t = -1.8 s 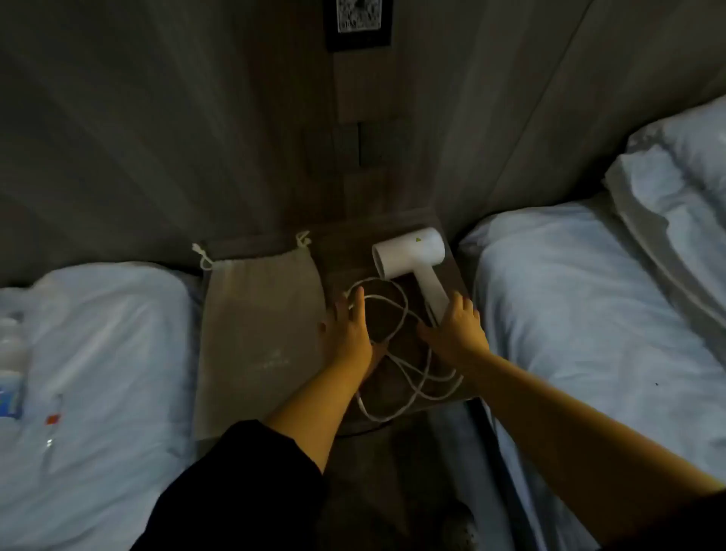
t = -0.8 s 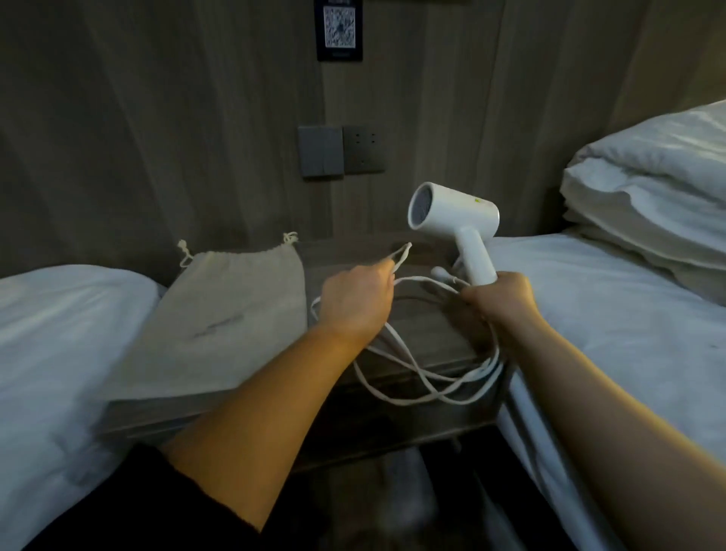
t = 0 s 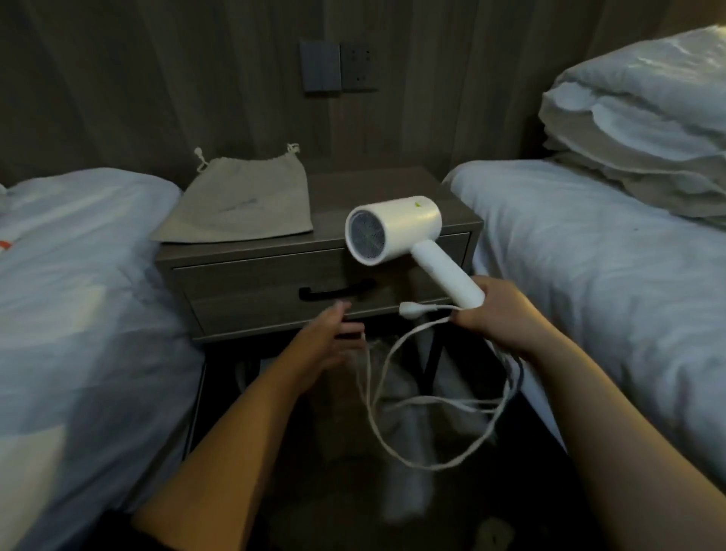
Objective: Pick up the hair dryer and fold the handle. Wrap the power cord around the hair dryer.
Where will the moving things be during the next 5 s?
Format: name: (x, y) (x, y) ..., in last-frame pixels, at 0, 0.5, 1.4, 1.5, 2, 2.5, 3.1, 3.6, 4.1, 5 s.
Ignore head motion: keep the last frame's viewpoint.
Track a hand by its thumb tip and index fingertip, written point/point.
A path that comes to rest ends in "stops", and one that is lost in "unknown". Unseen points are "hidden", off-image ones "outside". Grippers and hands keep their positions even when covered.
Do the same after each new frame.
white folding hair dryer with cord: (411, 241) (363, 315) (362, 298) (363, 299) (361, 298) (359, 285) (356, 288) (370, 342) (382, 337) (377, 266)
left hand: (343, 300)/(356, 303) (350, 305)/(355, 318) (348, 305)/(344, 268) (351, 305)/(346, 270) (348, 303)/(347, 270) (357, 284)/(338, 267) (343, 270)/(334, 279) (376, 322)/(374, 277) (363, 356)/(372, 308) (341, 267)/(355, 277)
right hand: (451, 320)/(451, 297) (442, 343)/(421, 309) (454, 291)/(437, 308) (436, 307)/(431, 321) (413, 311)/(433, 332) (409, 290)/(426, 328) (395, 284)/(401, 318) (384, 321)/(406, 327) (408, 310)/(427, 321) (419, 298)/(415, 288)

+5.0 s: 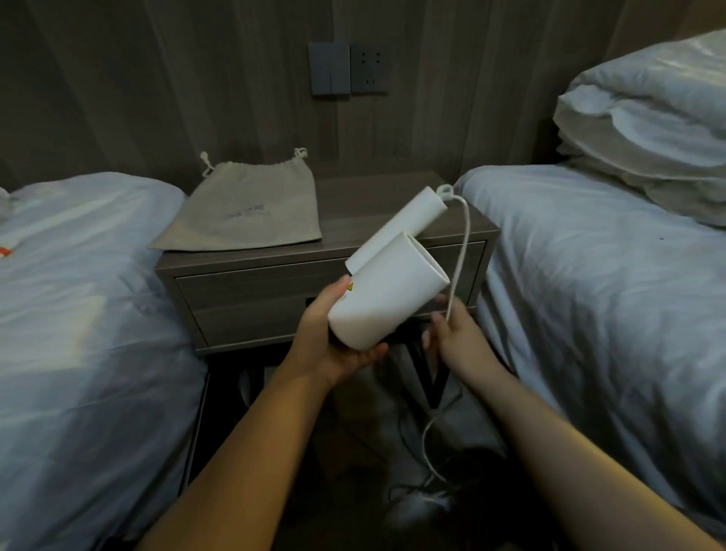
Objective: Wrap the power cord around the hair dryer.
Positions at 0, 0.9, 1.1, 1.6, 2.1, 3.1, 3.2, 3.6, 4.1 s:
white folding hair dryer with cord: (388, 276) (386, 300) (396, 319) (405, 328) (403, 352) (387, 286) (381, 285) (359, 271) (350, 260)
left hand: (351, 279)/(366, 289) (373, 307)/(355, 282) (391, 329)/(377, 292) (401, 337)/(385, 301) (376, 349)/(377, 319) (355, 287)/(367, 288) (352, 286)/(361, 284) (339, 276)/(331, 276) (345, 276)/(311, 261)
right hand: (433, 310)/(428, 299) (429, 341)/(391, 338) (424, 319)/(409, 304) (413, 315)/(446, 308) (472, 322)/(445, 321) (420, 327)/(414, 320) (417, 331)/(407, 323) (404, 353)/(393, 359) (418, 347)/(400, 355)

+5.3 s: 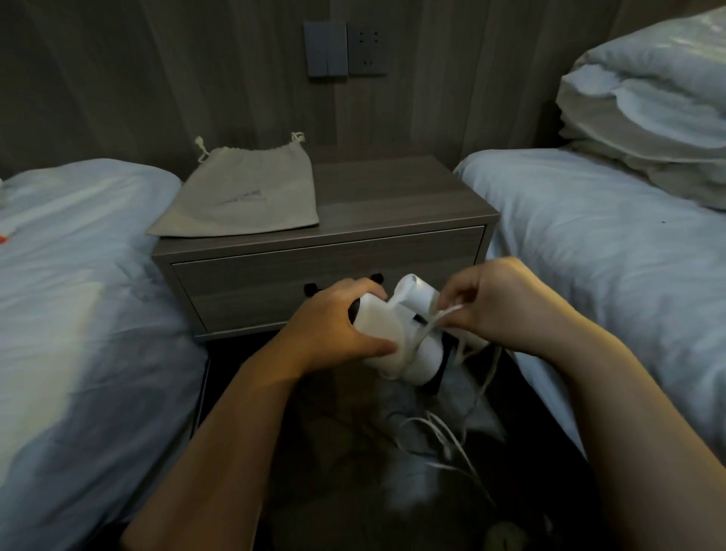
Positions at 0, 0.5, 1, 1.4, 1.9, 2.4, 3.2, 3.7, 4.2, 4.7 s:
white folding hair dryer with cord: (408, 332) (407, 372) (412, 299) (390, 265) (405, 294) (419, 279) (403, 266) (379, 257) (388, 254) (380, 283)
left hand: (395, 343)/(391, 298) (376, 355)/(402, 319) (369, 296)/(388, 288) (372, 264)/(367, 268) (353, 250)/(372, 262) (412, 283)/(419, 292) (390, 273)/(401, 280) (375, 266)/(374, 270) (400, 298)/(353, 259) (389, 310)/(355, 279)
right hand: (436, 318)/(435, 309) (449, 320)/(448, 308) (439, 294)/(427, 291) (430, 261)/(412, 283) (431, 286)/(423, 298) (442, 261)/(432, 283) (457, 253)/(431, 324) (445, 286)/(443, 313) (424, 321)/(432, 345) (433, 333)/(416, 339)

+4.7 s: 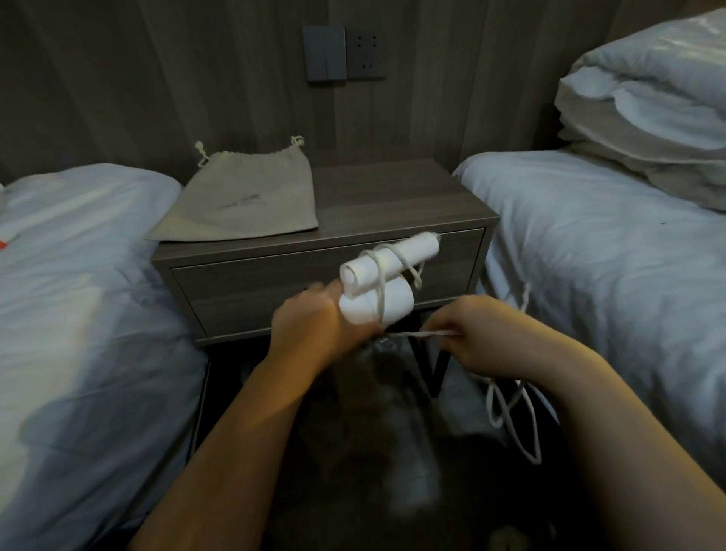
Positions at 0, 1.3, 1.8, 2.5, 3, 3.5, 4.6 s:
white folding hair dryer with cord: (380, 286) (401, 388) (384, 397) (385, 384) (419, 377) (356, 264) (364, 267)
left hand: (388, 314)/(355, 283) (379, 414)/(389, 383) (356, 409)/(372, 391) (352, 395)/(373, 378) (391, 382)/(407, 373) (329, 274)/(355, 276) (336, 269)/(367, 275)
right hand: (433, 337)/(416, 342) (435, 326)/(434, 335) (453, 336)/(431, 348) (438, 334)/(414, 316) (424, 330)/(408, 323) (421, 321)/(430, 341) (440, 316)/(439, 318)

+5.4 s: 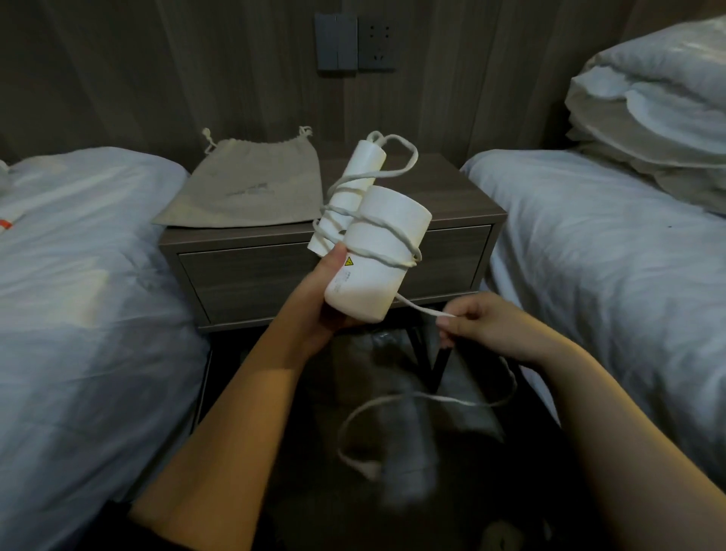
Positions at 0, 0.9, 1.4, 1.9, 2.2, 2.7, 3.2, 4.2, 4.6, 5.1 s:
white folding hair dryer with cord: (371, 239) (386, 279) (356, 256) (375, 273) (390, 285) (380, 281) (421, 357) (423, 297) (426, 298) (431, 296)
left hand: (345, 246)/(372, 244) (388, 282)/(383, 284) (344, 251)/(354, 262) (368, 273)/(374, 288) (393, 301)/(377, 289) (388, 298)/(359, 278) (409, 384)/(407, 339) (424, 305)/(406, 281) (419, 298)/(395, 253) (409, 314)/(380, 228)
right hand: (430, 318)/(439, 341) (418, 316)/(396, 292) (447, 312)/(428, 301) (473, 306)/(450, 298) (430, 329)/(409, 324) (441, 347)/(455, 358) (437, 335)/(442, 309) (467, 276)/(454, 275) (473, 267)/(457, 269) (479, 276)/(463, 282)

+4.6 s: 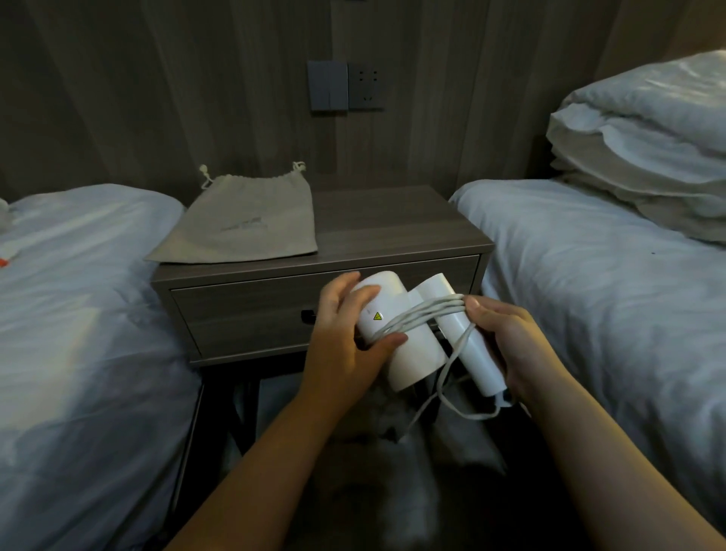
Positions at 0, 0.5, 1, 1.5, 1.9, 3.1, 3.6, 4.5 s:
white folding hair dryer with cord: (415, 332) (420, 329) (425, 361) (420, 393) (427, 377) (388, 284) (402, 294) (376, 309)
left hand: (407, 332)/(383, 288) (398, 348)/(367, 265) (393, 339)/(389, 302) (384, 374)/(399, 350) (389, 353)/(392, 354) (360, 290)/(362, 292) (382, 320)/(374, 302) (362, 316)/(344, 291)
right hand: (461, 300)/(444, 302) (467, 308)/(451, 314) (463, 317)/(446, 319) (448, 339)/(445, 356) (451, 318)/(451, 325) (421, 302)/(418, 337) (424, 331)/(429, 348) (444, 347)/(426, 353)

